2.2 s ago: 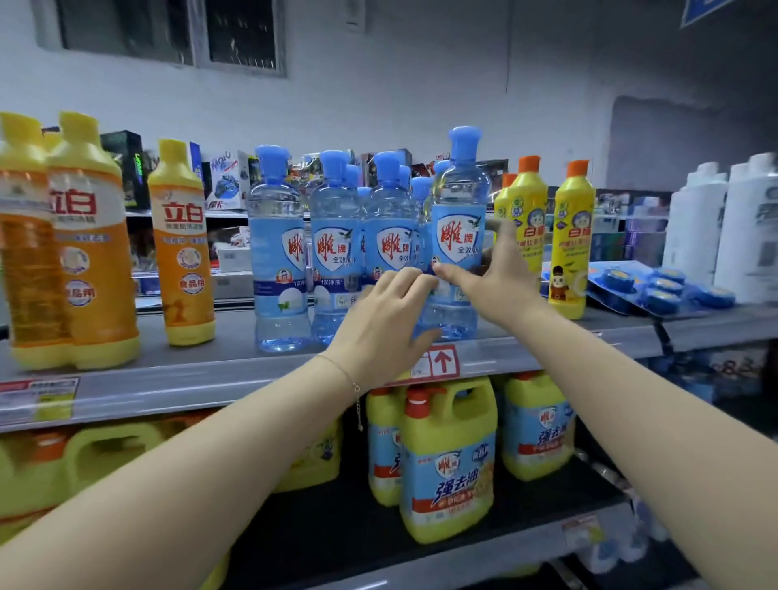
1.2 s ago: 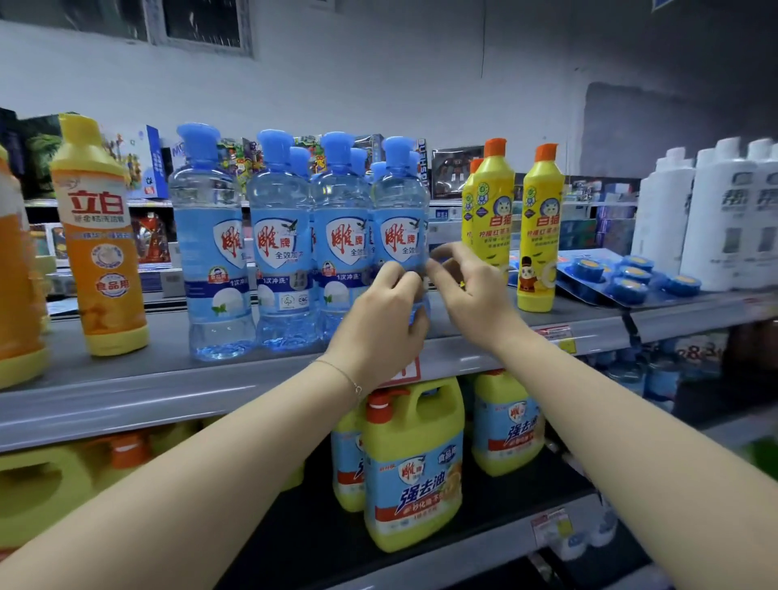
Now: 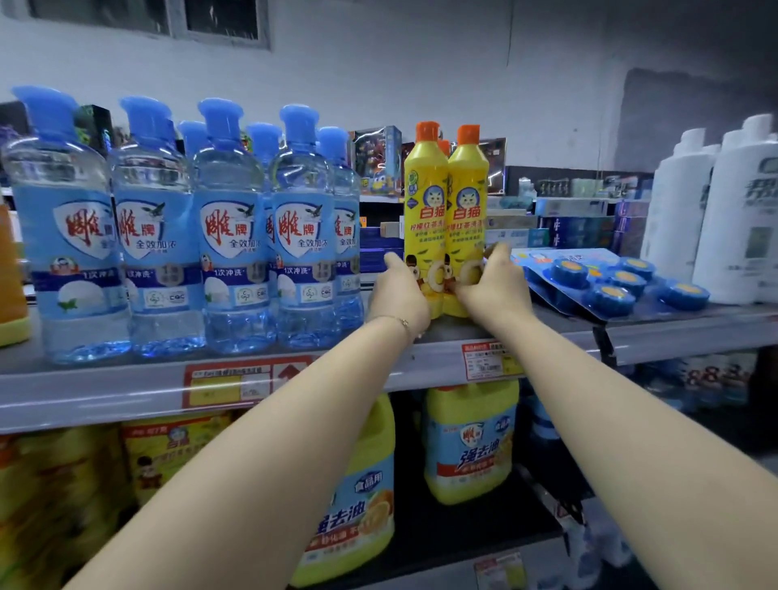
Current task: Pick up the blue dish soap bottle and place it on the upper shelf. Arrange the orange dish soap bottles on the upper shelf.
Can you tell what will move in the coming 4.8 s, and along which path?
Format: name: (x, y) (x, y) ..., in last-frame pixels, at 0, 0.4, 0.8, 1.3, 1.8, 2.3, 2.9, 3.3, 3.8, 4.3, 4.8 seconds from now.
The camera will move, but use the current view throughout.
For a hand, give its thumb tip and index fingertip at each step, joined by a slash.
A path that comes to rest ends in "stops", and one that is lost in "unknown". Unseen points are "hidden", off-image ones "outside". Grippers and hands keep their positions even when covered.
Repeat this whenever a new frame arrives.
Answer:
yellow bottle with orange cap: (425, 221) (423, 242) stops
yellow bottle with orange cap: (466, 221) (461, 255) stops
yellow detergent jug with blue label: (350, 496) (350, 496) (350, 496) (337, 474) (343, 476) (356, 471) (338, 474) (351, 472) (354, 468) (359, 467) (370, 453)
yellow detergent jug with blue label: (254, 468) (254, 468) (254, 468) (254, 468) (270, 455) (301, 438) stops
left hand: (415, 299)/(397, 267) (419, 360)/(411, 343) (324, 538)/(280, 493) (316, 537)/(221, 463) (319, 551)/(307, 462) (328, 544)/(329, 469) (330, 546)/(323, 480) (343, 552)/(331, 480) (349, 545)/(328, 477) (338, 536)/(311, 494) outside/(169, 576)
right hand: (455, 277)/(482, 257) (451, 330)/(453, 323) (399, 512)/(414, 445) (351, 517)/(375, 461) (351, 519)/(381, 465) (363, 516)/(396, 467) (441, 454)/(461, 425) (439, 455)/(475, 423) (457, 470)/(456, 465) (367, 525)/(368, 514) (183, 586)/(176, 542)

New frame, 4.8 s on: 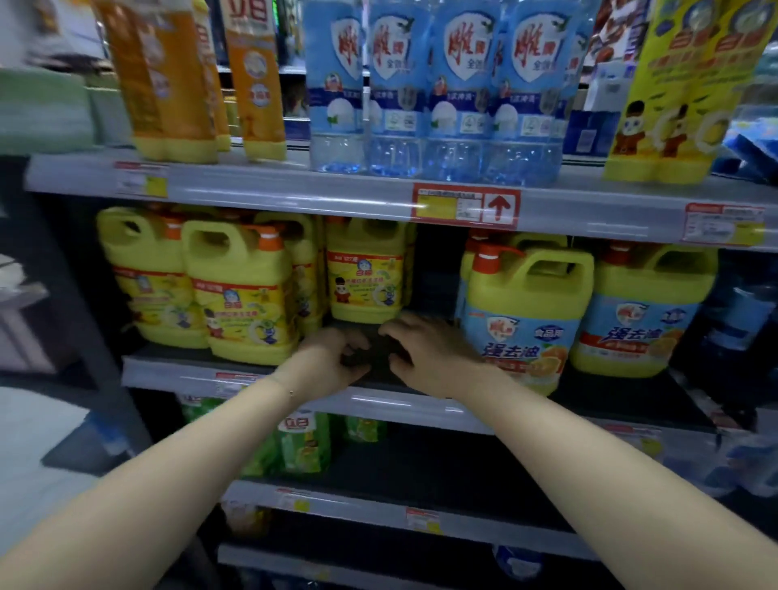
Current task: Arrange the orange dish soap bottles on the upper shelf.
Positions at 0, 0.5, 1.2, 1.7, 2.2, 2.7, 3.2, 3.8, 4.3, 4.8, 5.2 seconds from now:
orange dish soap bottle: (134, 61) (134, 61) (134, 61) (130, 42) (132, 41) (143, 48) (134, 45) (149, 50) (192, 67) stops
orange dish soap bottle: (176, 61) (176, 61) (176, 61) (175, 42) (175, 40) (172, 39) (165, 38) (150, 35) (212, 57) stops
orange dish soap bottle: (253, 61) (253, 61) (253, 61) (253, 61) (253, 61) (253, 61) (253, 61) (253, 61) (245, 52) (235, 49) (219, 47)
left hand: (370, 362)/(370, 348) (222, 328)/(177, 273) (130, 213)/(127, 209) (141, 73)/(129, 33) (133, 72)/(128, 60) (141, 81)/(131, 70) (116, 57)/(115, 58) (136, 71)/(134, 63) (138, 78)/(142, 88) (172, 118)/(170, 87) (179, 109)/(185, 91)
right hand: (386, 351)/(378, 326) (262, 333)/(235, 321) (132, 232)/(132, 229) (146, 82)/(185, 22) (148, 103)/(189, 26) (149, 103)/(191, 34) (149, 104)/(188, 35) (139, 92)/(185, 34) (249, 65)/(275, 72) (235, 70)/(254, 77) (224, 72)/(234, 72)

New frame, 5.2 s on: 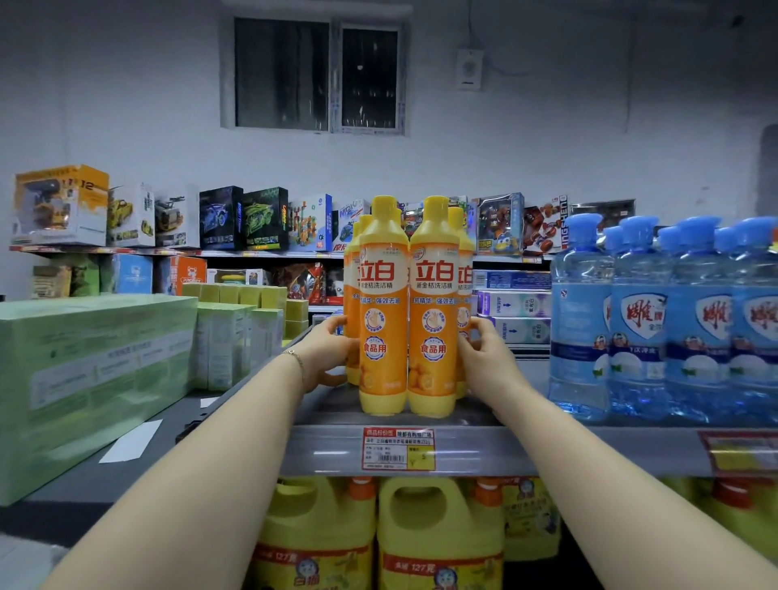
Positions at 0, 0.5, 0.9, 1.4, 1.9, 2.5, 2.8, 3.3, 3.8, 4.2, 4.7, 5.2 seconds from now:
blue dish soap bottle: (581, 320) (581, 320) (581, 320) (581, 320) (581, 320) (581, 320) (574, 314) (563, 310) (576, 308) (622, 306) stops
orange dish soap bottle: (459, 304) (458, 305) hidden hidden hidden hidden (438, 302) stops
orange dish soap bottle: (354, 302) (353, 302) (353, 299) (353, 301) (355, 292) (386, 295) (402, 296) stops
left hand: (366, 344)/(358, 322) (347, 328)/(353, 330) (358, 288)/(391, 312) (351, 276)/(382, 287) (371, 275)/(402, 285) (560, 332)/(544, 309) (620, 383)/(564, 348) (589, 359)/(545, 336) (577, 336)/(566, 341) (661, 325)/(603, 333) (675, 349)/(620, 334) (669, 377)/(617, 331)
right hand: (452, 321)/(453, 318) (453, 318)/(436, 315) (445, 310)/(422, 308) (443, 306)/(419, 307) (445, 291)/(415, 300) (570, 344)/(589, 364) (659, 367)/(665, 380) (633, 374)/(626, 369) (635, 371)/(629, 365) (662, 368)/(650, 363) (691, 358)/(731, 327) (680, 360)/(712, 338)

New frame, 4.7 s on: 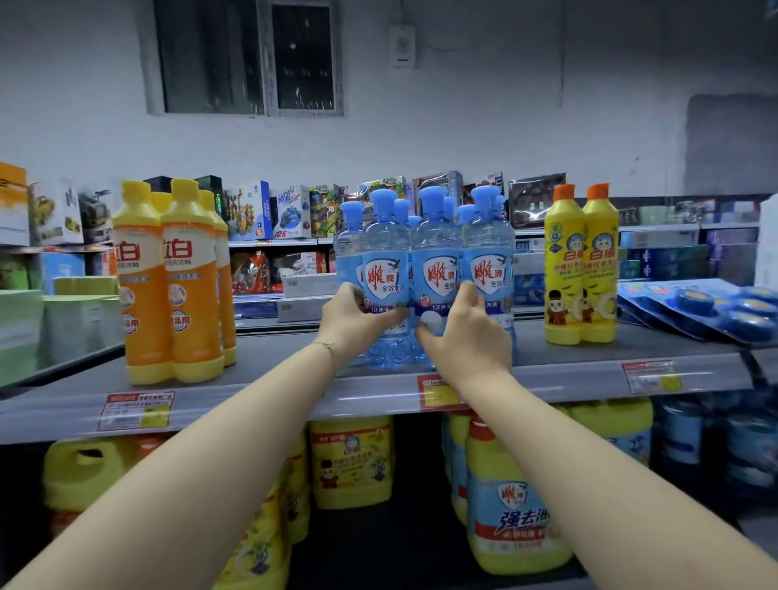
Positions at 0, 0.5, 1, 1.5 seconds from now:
left hand: (411, 308)/(379, 298) (405, 333)/(369, 295) (403, 334)/(365, 289) (404, 337)/(366, 288)
right hand: (419, 314)/(459, 286) (412, 317)/(447, 297) (468, 308)/(500, 297) (472, 308)/(509, 304)

